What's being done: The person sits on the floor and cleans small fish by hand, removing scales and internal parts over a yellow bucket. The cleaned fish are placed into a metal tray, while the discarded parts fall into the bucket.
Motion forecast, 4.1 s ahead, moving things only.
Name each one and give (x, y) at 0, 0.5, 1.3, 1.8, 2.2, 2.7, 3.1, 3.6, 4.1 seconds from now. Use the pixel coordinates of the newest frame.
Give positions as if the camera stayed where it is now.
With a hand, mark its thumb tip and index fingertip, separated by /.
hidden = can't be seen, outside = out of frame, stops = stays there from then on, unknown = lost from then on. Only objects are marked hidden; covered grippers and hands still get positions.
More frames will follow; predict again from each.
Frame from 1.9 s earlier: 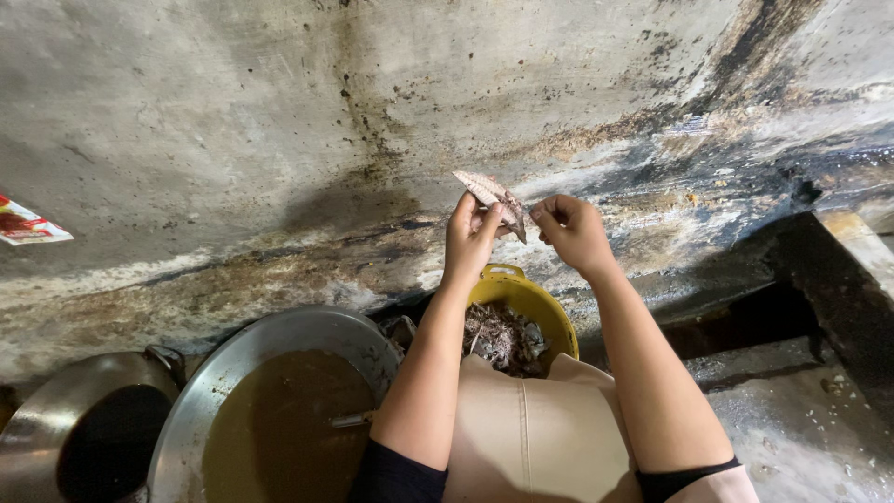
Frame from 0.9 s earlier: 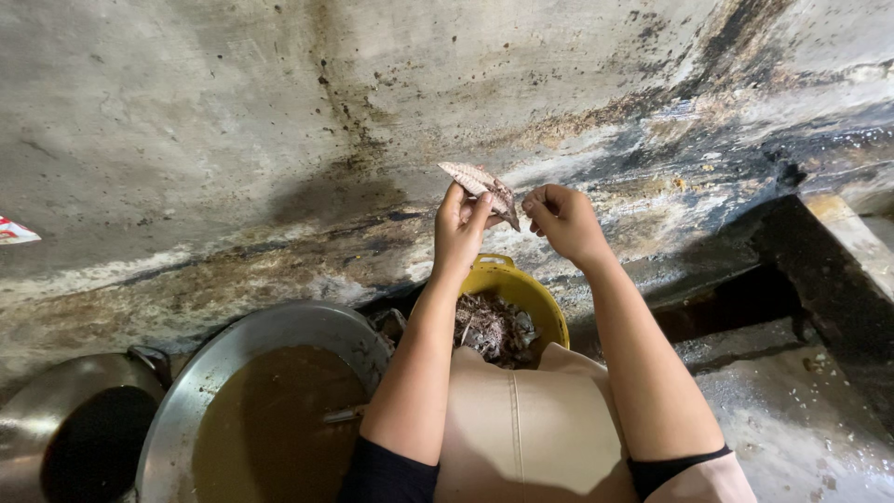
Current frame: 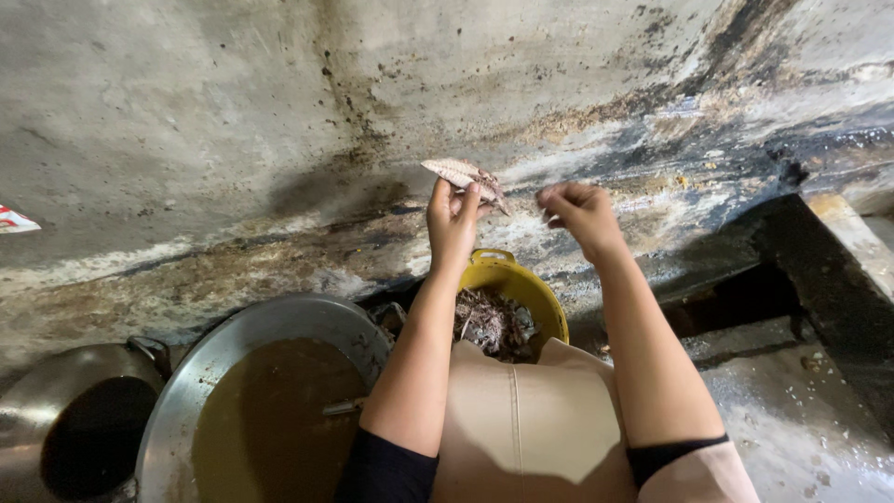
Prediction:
pale fish fillet: (467, 177) (473, 178) (480, 182) (479, 181) (476, 183) (486, 184) (494, 186) (482, 192) (630, 303)
left hand: (474, 185)/(475, 180) (481, 187)/(482, 180) (489, 190)/(489, 189) (490, 191)/(487, 186) (485, 191)/(483, 189) (498, 199)/(493, 191) (497, 195)/(505, 195) (485, 202)/(491, 197) (506, 236)/(501, 213)
right hand: (547, 199)/(544, 205) (541, 235)/(541, 200) (522, 209)/(522, 208) (523, 208)/(526, 206) (534, 202)/(536, 203) (541, 242)/(553, 214) (522, 210)/(518, 205) (509, 212)/(503, 207) (638, 317)/(631, 323)

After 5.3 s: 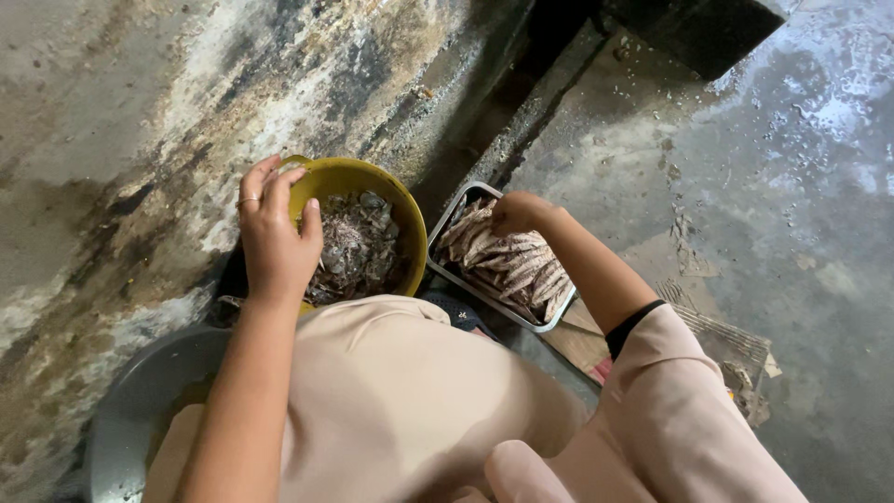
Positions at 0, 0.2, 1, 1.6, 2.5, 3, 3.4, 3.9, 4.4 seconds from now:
small whole grey fish: hidden hidden hidden hidden hidden hidden (200, 404) (183, 417) (74, 450)
left hand: (310, 204)/(298, 174) (308, 202)/(296, 174) (189, 256)/(166, 233) (234, 420)/(197, 423) (212, 412)/(188, 417) (200, 407)/(192, 420) (217, 399)/(195, 413) (196, 411)/(171, 423) (76, 447)/(49, 456)
right hand: (493, 236)/(496, 228) (499, 228)/(494, 216) (330, 188)/(327, 181) (204, 391)/(184, 378) (145, 447)/(140, 427) (151, 461)/(144, 446) (141, 476)/(139, 458) (139, 472)/(136, 454) (149, 453)/(143, 434)

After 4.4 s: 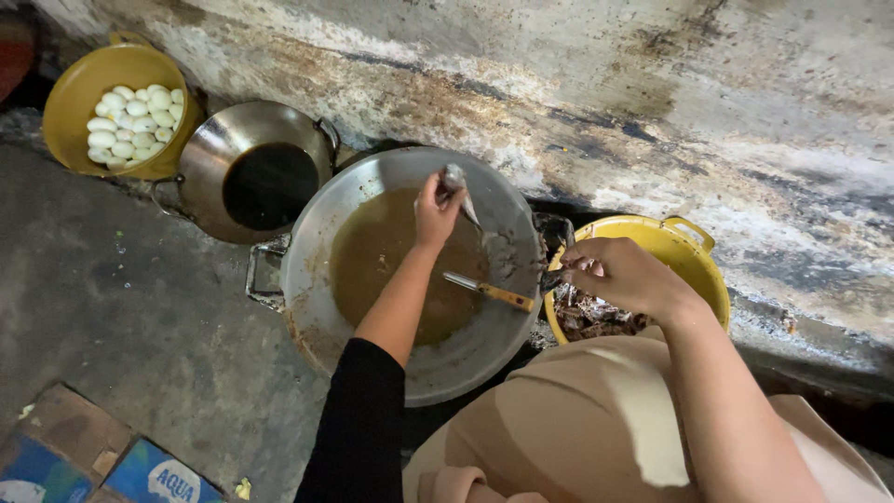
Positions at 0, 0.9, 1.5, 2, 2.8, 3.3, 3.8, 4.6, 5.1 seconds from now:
small whole grey fish: (457, 189) (519, 234) (553, 238) (571, 237) (583, 217) (583, 235) (553, 226) (577, 248) (564, 262)
left hand: (462, 190)/(449, 174) (503, 254)/(509, 222) (537, 264)/(551, 234) (553, 261)/(569, 228) (578, 239)/(574, 205) (571, 259)/(578, 225) (557, 250)/(556, 218) (566, 270)/(577, 237) (553, 281)/(570, 249)
right hand: (570, 277)/(566, 263) (542, 251)/(533, 207) (570, 255)/(564, 235) (590, 251)/(582, 232) (600, 225)/(604, 205) (612, 249)/(610, 221) (659, 251)/(646, 228) (608, 249)/(600, 233) (610, 249)/(606, 243)

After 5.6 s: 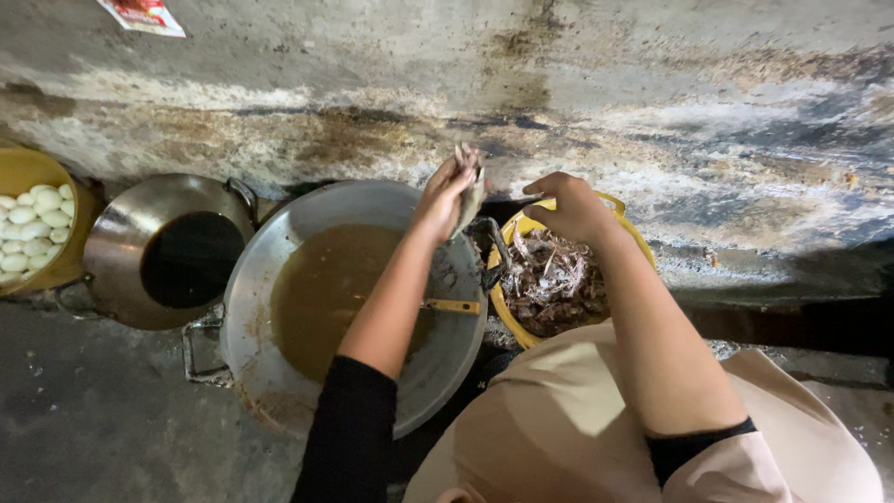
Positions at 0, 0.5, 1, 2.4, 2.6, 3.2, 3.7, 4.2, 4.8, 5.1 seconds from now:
small whole grey fish: (469, 196) (618, 102) (650, 94) (676, 112) (677, 114) (680, 118) stops
left hand: (473, 169)/(480, 156) (614, 69)/(623, 49) (664, 101)/(659, 91) (679, 143)/(673, 73) (679, 152)/(674, 75) (674, 153)/(682, 72) (675, 160)/(705, 82) (674, 160)/(694, 73) (680, 152)/(689, 77) (677, 145)/(686, 76)
right hand: (529, 212)/(529, 190) (609, 147)/(626, 122) (658, 138)/(669, 115) (682, 156)/(709, 105) (685, 155)/(712, 103) (688, 157)/(708, 110) (687, 147)/(699, 120) (687, 151)/(696, 123) (689, 144)/(696, 125) (689, 140)/(700, 120)

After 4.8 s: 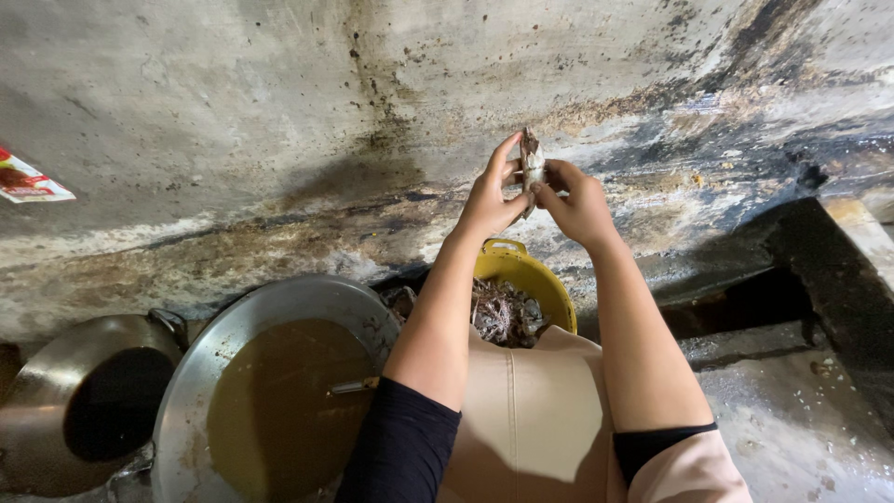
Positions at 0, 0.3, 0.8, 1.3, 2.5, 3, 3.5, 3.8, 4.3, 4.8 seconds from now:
small whole grey fish: (532, 168) (531, 167) (534, 166) (535, 169) (531, 185) (522, 193) (525, 201) stops
left hand: (536, 195)/(520, 134) (532, 189)/(518, 133) (530, 188)/(519, 135) (523, 190)/(520, 144) (536, 180)/(535, 174) (524, 179)/(525, 182) (527, 182)/(527, 194) (530, 186)/(533, 197) (536, 202)/(535, 197) (537, 201)/(534, 189)

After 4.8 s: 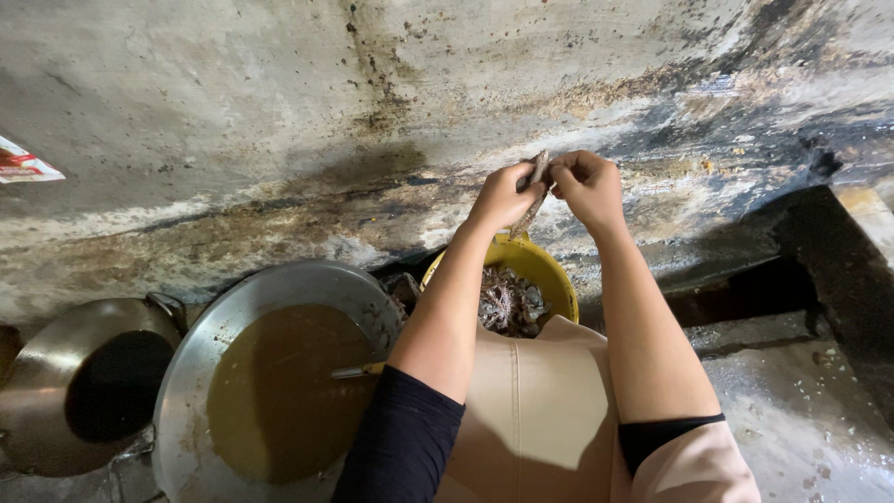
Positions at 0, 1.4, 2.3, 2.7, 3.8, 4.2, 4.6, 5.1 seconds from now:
small whole grey fish: (535, 189) (530, 181) (534, 179) (533, 178) (532, 177) (534, 177) (523, 175) (533, 180)
left hand: (543, 187)/(540, 175) (538, 192)/(537, 174) (538, 183)/(539, 170) (537, 185)/(536, 171) (538, 187)/(538, 173) (540, 184)/(540, 164) (526, 155)/(516, 150) (530, 164)/(531, 158)

